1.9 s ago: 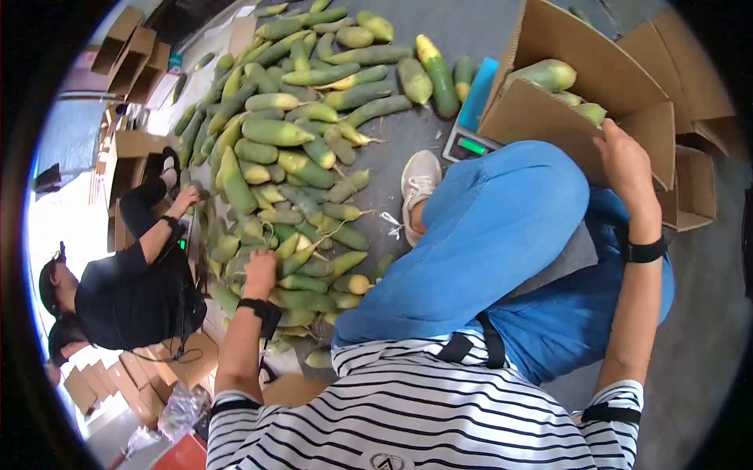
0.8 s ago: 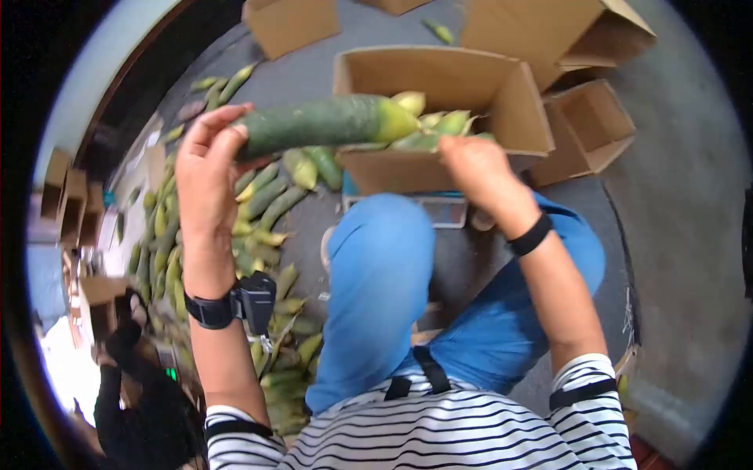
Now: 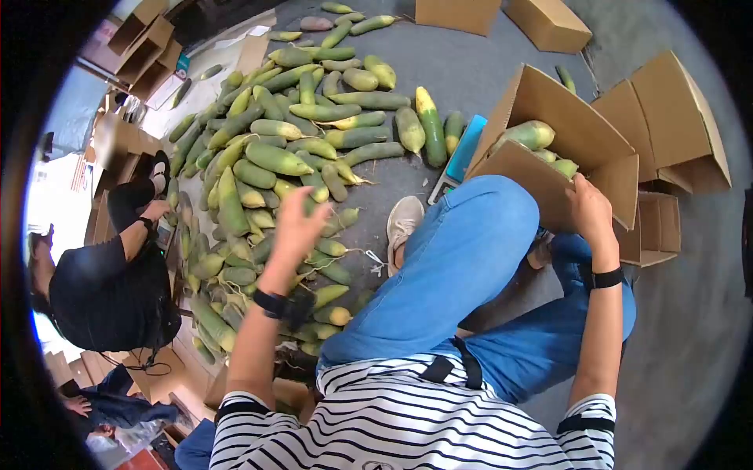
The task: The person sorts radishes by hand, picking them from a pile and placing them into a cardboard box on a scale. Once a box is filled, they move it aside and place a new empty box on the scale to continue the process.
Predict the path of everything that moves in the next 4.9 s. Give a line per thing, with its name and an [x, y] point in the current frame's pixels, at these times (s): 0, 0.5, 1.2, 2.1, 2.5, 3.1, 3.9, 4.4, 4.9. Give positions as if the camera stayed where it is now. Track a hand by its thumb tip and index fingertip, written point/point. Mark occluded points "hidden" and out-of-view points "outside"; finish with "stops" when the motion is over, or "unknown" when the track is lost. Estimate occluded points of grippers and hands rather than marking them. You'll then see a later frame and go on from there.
open cardboard box: [555, 147] [555, 147] [555, 147] [555, 147] [555, 147] [552, 157] [563, 390] [530, 466] [537, 463]
long dark green radish with yellow end: [319, 212] [311, 254] stops
left hand: [326, 207]/[311, 189] [458, 259]/[410, 171] [441, 249]/[389, 167] [547, 159]/[545, 113] [525, 113]/[498, 105] [494, 112]/[487, 116] [583, 352]/[582, 345] [629, 392]/[622, 389] [641, 371]/[618, 379]
right hand: [570, 191]/[579, 189] [572, 193]/[577, 184] [644, 205]/[648, 210] unknown

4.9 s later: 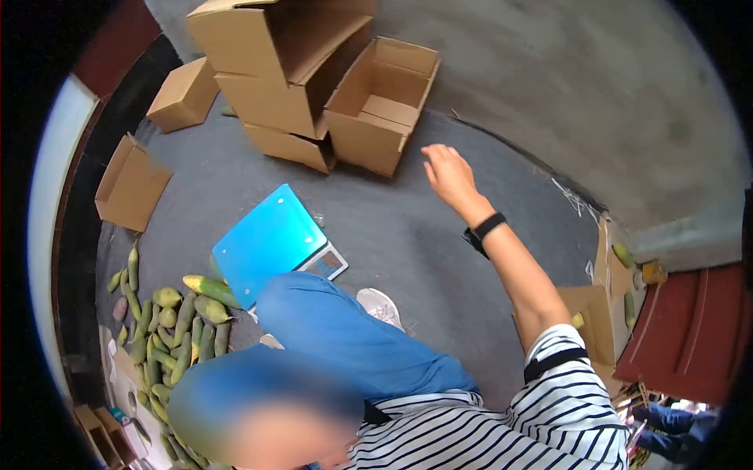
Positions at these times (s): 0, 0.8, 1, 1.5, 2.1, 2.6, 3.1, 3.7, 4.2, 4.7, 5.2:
open cardboard box: [380, 106] [403, 190] [415, 196] [430, 219] [224, 254] [196, 299] [192, 311] [212, 258] [235, 231] [242, 239] [242, 240]
long olive green radish: hidden hidden hidden hidden [258, 466] [258, 466] [266, 454] [216, 416] [233, 226] [262, 224] [262, 224]
left hand: [315, 430]/[329, 434] [196, 386]/[183, 382] [195, 393]/[183, 389] [203, 382]/[190, 375] [207, 404]/[194, 402] [196, 427]/[184, 423] [277, 464]/[256, 461] [234, 442]/[210, 443] [211, 273]/[200, 241] [206, 267]/[197, 237] [276, 457]/[257, 454]
right hand: [427, 164]/[426, 152] [368, 257]/[367, 234] [443, 246]/[438, 223] [420, 264]/[421, 262] [306, 262]/[300, 252] [242, 277]/[233, 269] [197, 277]/[193, 267] [233, 283]/[225, 273] [243, 288]/[242, 285] [245, 299]/[243, 291] [248, 292]/[247, 286]

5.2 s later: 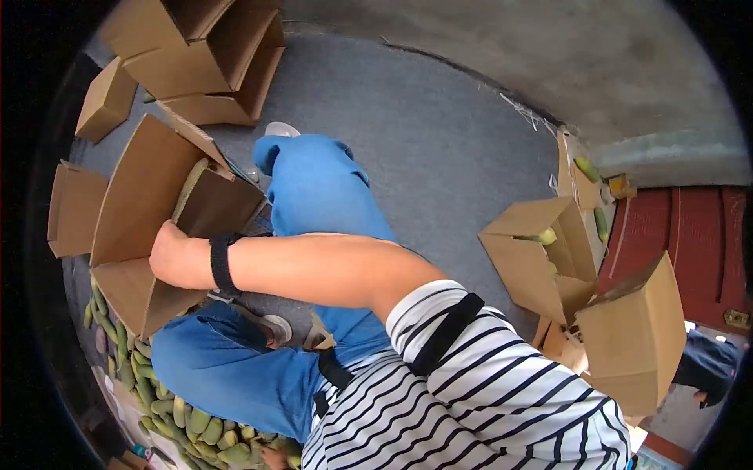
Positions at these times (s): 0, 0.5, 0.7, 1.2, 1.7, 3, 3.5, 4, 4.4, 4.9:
long dark green radish with yellow end: [269, 412] [269, 412] [269, 412] [269, 412] [269, 412] [269, 412] [273, 406] [128, 418] [160, 254] [156, 250]
left hand: [277, 440]/[259, 442] [294, 450]/[280, 451] [299, 447]/[282, 452] [299, 447]/[283, 451] [208, 443]/[191, 450] [285, 427]/[274, 426] [280, 409]/[262, 401] [139, 422]/[119, 430] [139, 323]/[119, 314] [302, 443]/[288, 446]
right hand: [180, 269]/[179, 263] [171, 260]/[170, 257] [168, 254]/[165, 251] [171, 255]/[168, 252] [173, 258]/[173, 256] [174, 263]/[167, 258] [173, 261]/[163, 256] [175, 261]/[169, 258] [177, 259]/[170, 254] [171, 262]/[167, 254]

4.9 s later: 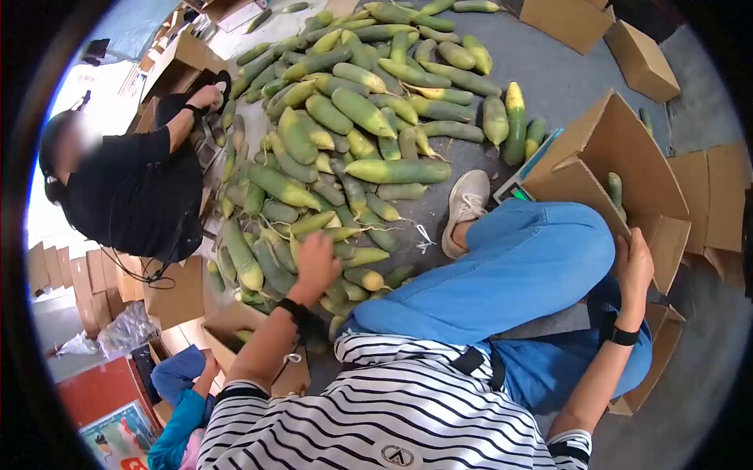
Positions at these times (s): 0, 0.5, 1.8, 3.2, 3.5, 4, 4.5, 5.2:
green radish with pale yellow end: [241, 255] [240, 235] [592, 183] [592, 183] [592, 183] [592, 183] hidden hidden
slim grey-green radish: hidden hidden [404, 162] [446, 207] [446, 207] [446, 207] [446, 207] [443, 199]
short pale green radish: hidden hidden hidden [401, 203] [398, 204] [491, 128] [592, 194] [592, 194]
left hand: [335, 259]/[329, 238] [251, 244]/[245, 250] [385, 200]/[377, 180] [396, 208]/[403, 195] [393, 208]/[400, 192] [532, 161]/[517, 107] [531, 156]/[526, 135] [448, 218]/[435, 212]

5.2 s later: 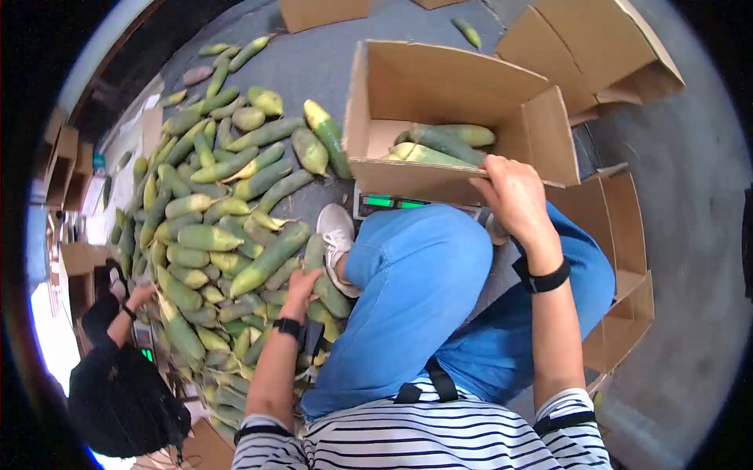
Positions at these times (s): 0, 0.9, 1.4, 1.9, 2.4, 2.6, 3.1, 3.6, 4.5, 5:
slim grey-green radish: [314, 255] [426, 118] [426, 118] [426, 118] [426, 118] hidden hidden hidden hidden hidden
tapered yellow-green radish: [326, 321] [326, 321] [321, 314] [240, 205] [418, 114] stops
thick green radish with yellow end: [332, 295] [332, 295] [332, 295] [332, 295] [332, 295] [332, 295] [325, 288] [284, 268] [431, 138] [431, 138]
left hand: [324, 272]/[315, 272] [298, 270]/[284, 269] [328, 310]/[324, 317] [268, 246]/[229, 214] [381, 115]/[365, 84] [298, 234]/[285, 225] [336, 290]/[330, 289] [296, 290]/[288, 272] [320, 300]/[314, 279] [299, 313]/[288, 303]

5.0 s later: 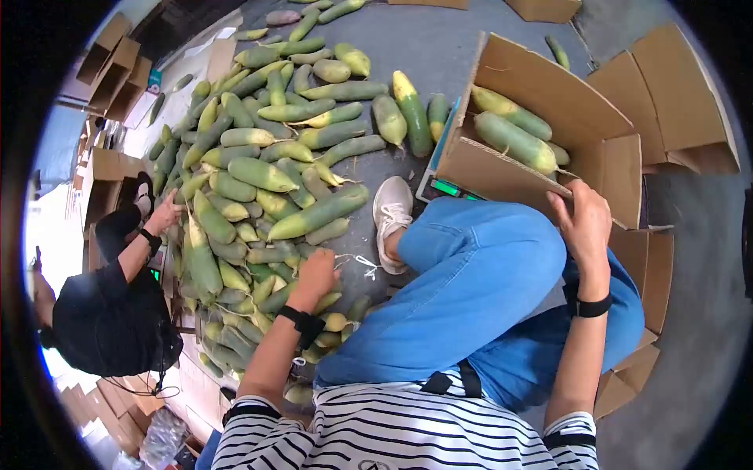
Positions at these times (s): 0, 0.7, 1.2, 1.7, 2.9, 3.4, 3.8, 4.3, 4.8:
empty cardboard box: [645, 276] [645, 276] [645, 276] [645, 276] [645, 276] [645, 276] [639, 284] [662, 265] [633, 242]
curved bright green radish: [212, 219] [208, 213] [257, 218] [562, 111] [576, 161] stops
left hand: [338, 274]/[329, 261] [228, 220]/[211, 234] [245, 237]/[255, 233] [565, 145]/[554, 86] [427, 231]/[427, 185] [439, 235]/[448, 166] [618, 137]/[592, 100] [578, 111]/[561, 95] [578, 111]/[561, 96]
right hand: [553, 196]/[572, 196] [553, 194]/[569, 194] [559, 198]/[578, 198] [559, 203]/[578, 201] [622, 343]/[622, 340] [630, 333]/[639, 330] [625, 292]/[635, 286] [642, 270]/[643, 266] [630, 354]/[632, 365]

